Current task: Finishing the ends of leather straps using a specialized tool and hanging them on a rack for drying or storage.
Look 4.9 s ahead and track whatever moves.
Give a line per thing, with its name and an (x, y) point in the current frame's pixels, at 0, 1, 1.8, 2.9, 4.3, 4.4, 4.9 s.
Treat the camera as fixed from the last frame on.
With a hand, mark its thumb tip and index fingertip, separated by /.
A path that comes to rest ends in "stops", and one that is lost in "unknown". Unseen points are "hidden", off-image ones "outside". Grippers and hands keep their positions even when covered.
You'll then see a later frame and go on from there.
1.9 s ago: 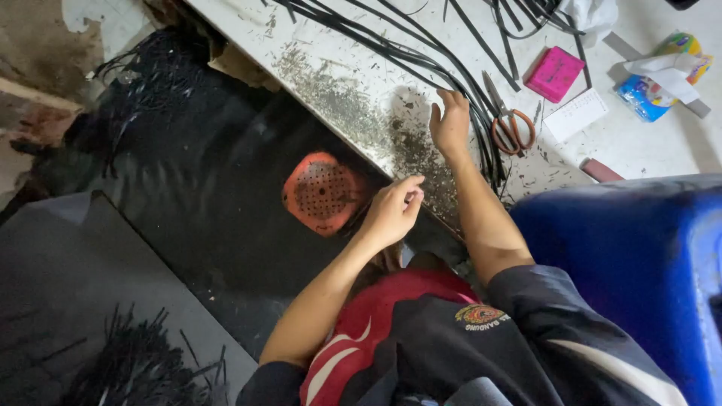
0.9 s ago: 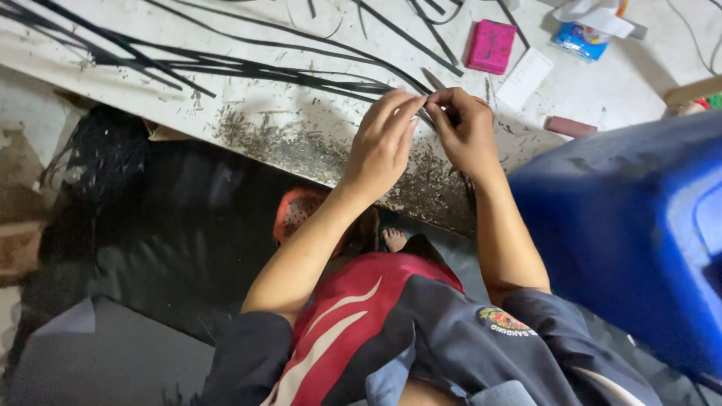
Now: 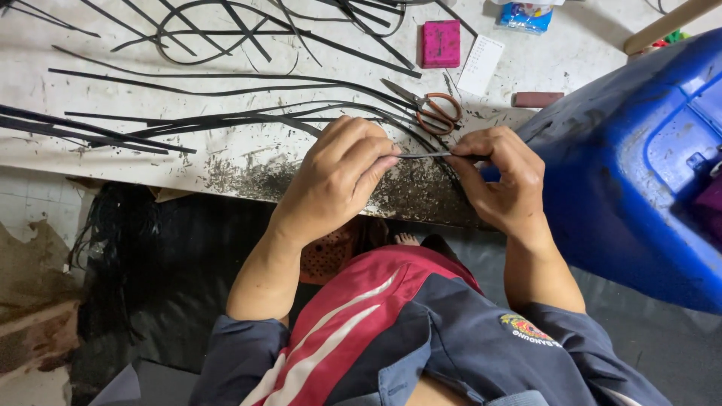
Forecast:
black leather strap: (307, 127) (306, 155) (386, 127) (464, 153) (454, 144) (469, 145) (495, 174)
left hand: (394, 159)/(397, 159) (404, 153)/(409, 143) (369, 127)/(380, 126) (441, 135)/(440, 139) (438, 159)/(453, 168) (458, 186)/(454, 190) (480, 163)/(484, 161)
right hand: (447, 154)/(456, 150) (459, 155)/(458, 159) (481, 159)/(479, 159) (516, 174)/(522, 170) (488, 181)/(482, 182) (493, 182)/(488, 180) (527, 184)/(529, 180)

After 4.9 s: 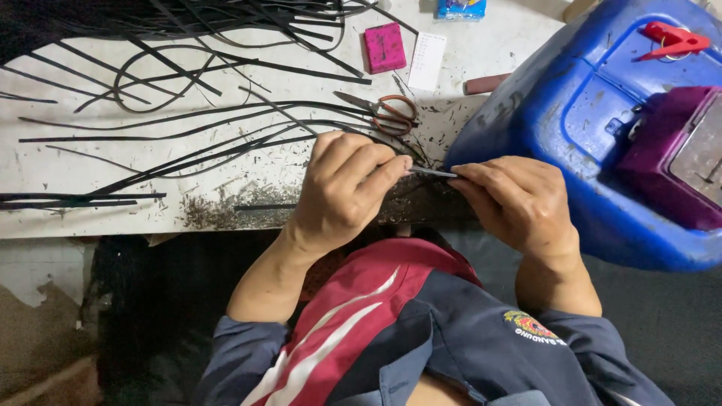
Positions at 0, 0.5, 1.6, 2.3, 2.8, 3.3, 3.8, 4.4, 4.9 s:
black leather strap: (429, 171) (433, 162) (407, 147) (406, 153) (396, 152) (414, 154) (408, 152) (397, 156) (393, 156)
left hand: (404, 166)/(408, 163) (424, 161)/(424, 157) (348, 155)/(355, 147) (395, 156)/(400, 141) (362, 150)/(368, 142) (404, 152)/(409, 149) (391, 144)/(398, 146) (364, 149)/(370, 151) (350, 144)/(358, 143)
right hand: (458, 177)/(459, 172) (443, 160)/(445, 160) (453, 164)/(457, 161) (423, 153)/(423, 152) (439, 155)/(439, 151) (420, 153)/(421, 152) (425, 157)/(425, 153) (435, 166)/(435, 163) (438, 171)/(436, 166)

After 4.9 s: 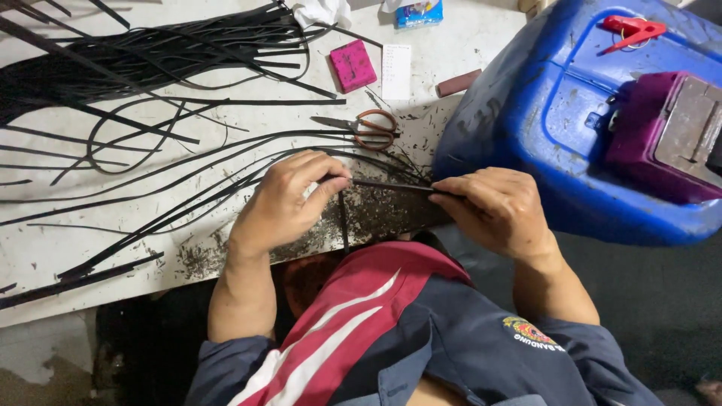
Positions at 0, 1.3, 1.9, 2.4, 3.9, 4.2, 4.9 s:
black leather strap: (389, 186) (478, 172) (676, 127) (698, 122) (565, 79) (563, 79) (556, 82)
left hand: (345, 182)/(352, 179) (463, 169)/(467, 167) (658, 124)/(659, 120) (682, 110)/(681, 108) (693, 132)/(678, 134) (684, 136)/(686, 134) (684, 135)/(689, 134)
right hand: (436, 194)/(434, 189) (497, 181)/(498, 178) (716, 133)/(697, 123) outside/(712, 126) outside/(710, 141) outside outside

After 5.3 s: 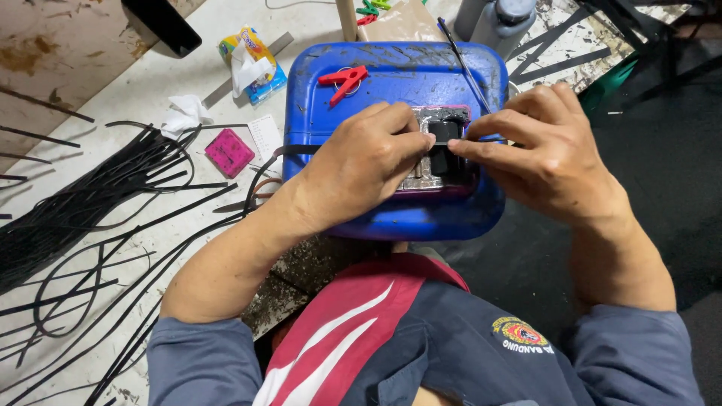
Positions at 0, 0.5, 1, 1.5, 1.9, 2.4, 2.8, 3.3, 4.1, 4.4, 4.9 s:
black leather strap: (300, 149) (300, 156) (446, 142) (449, 144) (443, 145) (436, 146) (439, 145) (447, 144) (435, 148) (443, 147) (446, 146)
right hand: (472, 148)/(450, 144) (463, 143)/(441, 142) (484, 150)/(465, 145) (488, 145)/(470, 146) (483, 153)/(463, 146) (464, 151)/(442, 146) (471, 150)/(449, 146) (484, 149)/(466, 145) (461, 152)/(438, 146) (476, 150)/(457, 147) (481, 147)/(467, 144)

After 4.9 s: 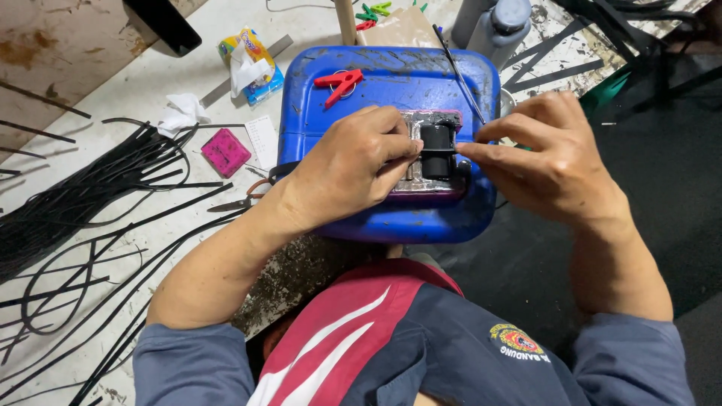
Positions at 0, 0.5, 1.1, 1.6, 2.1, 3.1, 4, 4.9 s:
right hand: (471, 152)/(458, 148) (479, 158)/(463, 155) (478, 153)/(461, 151) (479, 158)/(467, 153) (483, 156)/(471, 153) (482, 152)/(467, 152) (452, 156)/(435, 153) (457, 160)/(438, 151)

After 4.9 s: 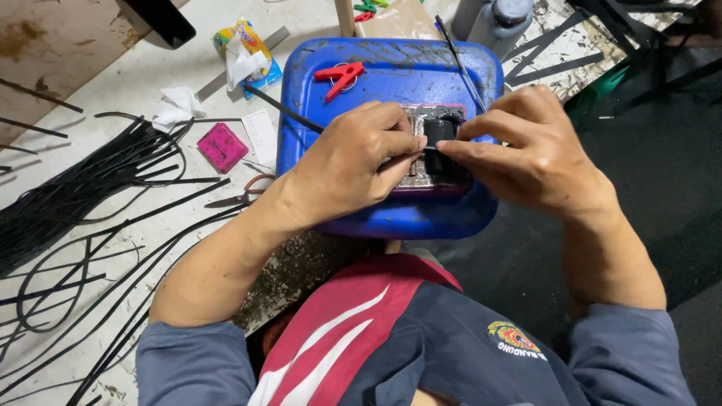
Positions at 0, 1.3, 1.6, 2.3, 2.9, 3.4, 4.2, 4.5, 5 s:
black leather strap: (431, 148) (439, 147) (433, 147) (433, 148) (447, 148) (447, 150) (512, 200) (524, 203) (495, 207)
left hand: (418, 153)/(426, 148) (421, 150)/(421, 151) (421, 151)/(423, 151) (422, 152)/(421, 150) (422, 152)/(424, 151) (420, 166)/(445, 137) (461, 217)/(483, 135) (454, 176)/(453, 128) (490, 230)/(476, 241)
right hand: (458, 155)/(438, 147) (468, 158)/(451, 148) (460, 154)/(442, 145) (459, 152)/(442, 147) (487, 155)/(465, 149) (479, 145)/(450, 146) (512, 143)/(486, 146) (529, 158)/(506, 152) (513, 216)/(511, 209)

